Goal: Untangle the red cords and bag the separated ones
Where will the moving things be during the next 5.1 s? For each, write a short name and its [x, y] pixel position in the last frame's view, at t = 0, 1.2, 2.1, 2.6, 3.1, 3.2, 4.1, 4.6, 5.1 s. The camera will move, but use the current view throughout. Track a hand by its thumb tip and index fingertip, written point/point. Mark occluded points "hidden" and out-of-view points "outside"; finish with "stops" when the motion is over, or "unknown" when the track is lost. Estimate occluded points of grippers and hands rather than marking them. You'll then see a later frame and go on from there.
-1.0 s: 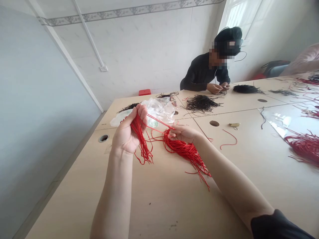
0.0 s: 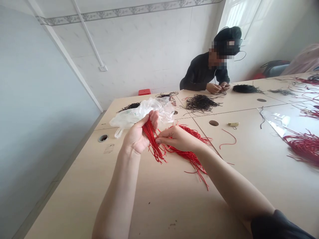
small bundle of red cords: [152, 137] [141, 141] [140, 141] [142, 138] [164, 139] [163, 139] [161, 137] [163, 139] [166, 139]
single red cord: hidden hidden hidden [185, 133] [182, 139] [182, 139] [174, 144] [177, 159] [181, 162]
left hand: [148, 116]/[152, 110] [130, 113]/[130, 107] [133, 117]/[132, 106] [138, 115]/[139, 109] [177, 130]/[181, 133] [178, 134]/[180, 133] [182, 136]/[177, 141] [177, 139]/[176, 145] [175, 137]/[167, 141]
right hand: [157, 141]/[168, 148] [179, 136]/[183, 141] [171, 142]/[169, 144] [191, 129]/[178, 118] [190, 141]/[172, 120] [190, 138]/[174, 122] [183, 130]/[175, 129] [185, 135]/[181, 136] [185, 133]/[185, 136]

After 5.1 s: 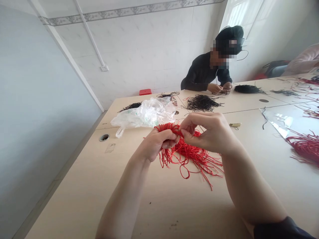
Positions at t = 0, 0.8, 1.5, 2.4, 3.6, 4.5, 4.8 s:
small bundle of red cords: [167, 138] [160, 131] [165, 146] [163, 144] [163, 135] [167, 141] [154, 139]
single red cord: [183, 161] [174, 147] [175, 138] hidden hidden hidden hidden
left hand: [177, 137]/[169, 141] [179, 125]/[173, 133] [170, 125]/[184, 129] [167, 121]/[172, 123] [161, 117]/[172, 112] [170, 120]/[174, 117] [147, 117]/[147, 115]
right hand: [187, 132]/[187, 135] [180, 124]/[185, 133] [183, 120]/[195, 130] [176, 122]/[172, 124] [171, 120]/[168, 129] [167, 129]/[179, 137] [167, 142]/[170, 148]

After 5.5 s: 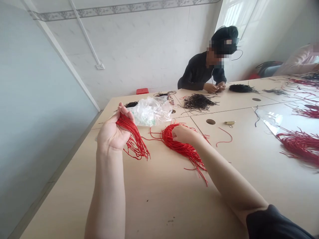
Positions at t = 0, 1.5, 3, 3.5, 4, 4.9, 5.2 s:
small bundle of red cords: [133, 135] [159, 139] [151, 138] [144, 135] [152, 135] [141, 132] [140, 132]
left hand: [120, 112]/[119, 102] [166, 123]/[174, 124] [160, 120]/[166, 123] [143, 114]/[150, 110] [156, 117]/[161, 116] [130, 114]/[131, 106] [129, 112]/[131, 104]
right hand: [177, 139]/[177, 142] [177, 127]/[179, 125] [168, 125]/[169, 133] [164, 135]/[163, 138] [156, 127]/[157, 134] [173, 139]/[168, 139] [173, 143]/[172, 143]

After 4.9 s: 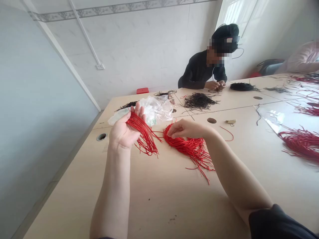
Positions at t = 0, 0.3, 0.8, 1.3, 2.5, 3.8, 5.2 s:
small bundle of red cords: [143, 131] [142, 131] [143, 132] [146, 132] [145, 132] [163, 138] [157, 137]
single red cord: hidden hidden hidden hidden hidden [175, 139] [168, 147]
left hand: [131, 113]/[133, 106] [131, 111]/[132, 104] [133, 112]/[134, 100] [135, 113]/[136, 101] [138, 112]/[137, 107] [169, 123]/[179, 124] [159, 120]/[164, 118]
right hand: [174, 138]/[169, 138] [175, 142]/[174, 142] [176, 136]/[177, 138] [174, 141]/[172, 145] [179, 126]/[179, 127] [182, 118]/[180, 119] [167, 123]/[167, 130]

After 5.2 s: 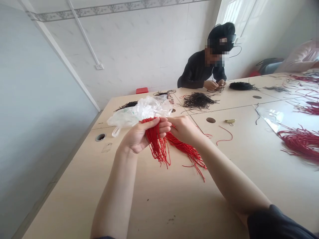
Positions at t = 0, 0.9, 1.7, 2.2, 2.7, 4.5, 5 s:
small bundle of red cords: [156, 138] [151, 136] [149, 132] [143, 143] [145, 160] [152, 159] [153, 159]
single red cord: [167, 147] [163, 138] hidden hidden hidden hidden hidden
left hand: [157, 120]/[163, 119] [156, 118]/[158, 110] [151, 117]/[154, 108] [144, 131]/[156, 123] [156, 149]/[159, 144] [163, 160]/[168, 154] [160, 159]/[164, 158]
right hand: [166, 124]/[166, 131] [161, 122]/[161, 133] [156, 145]/[162, 146] [158, 116]/[147, 129] [162, 142]/[161, 149] [163, 147]/[160, 154] unknown

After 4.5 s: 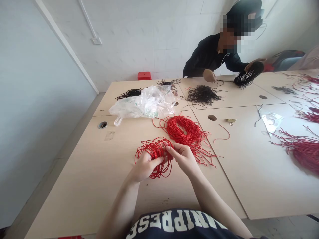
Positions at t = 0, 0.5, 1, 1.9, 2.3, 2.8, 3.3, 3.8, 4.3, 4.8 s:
small bundle of red cords: [156, 155] [156, 155] [157, 157] [159, 158] [160, 158] [165, 146] [162, 144] [164, 144] [165, 137] [159, 137]
left hand: [167, 158]/[171, 152] [163, 156]/[166, 154] [163, 153]/[168, 153] [162, 157]/[168, 150] [161, 154]/[169, 150] [157, 130]/[169, 134] [155, 131]/[166, 131] [158, 132]/[168, 132] [156, 122]/[166, 130] [158, 131]/[161, 116]

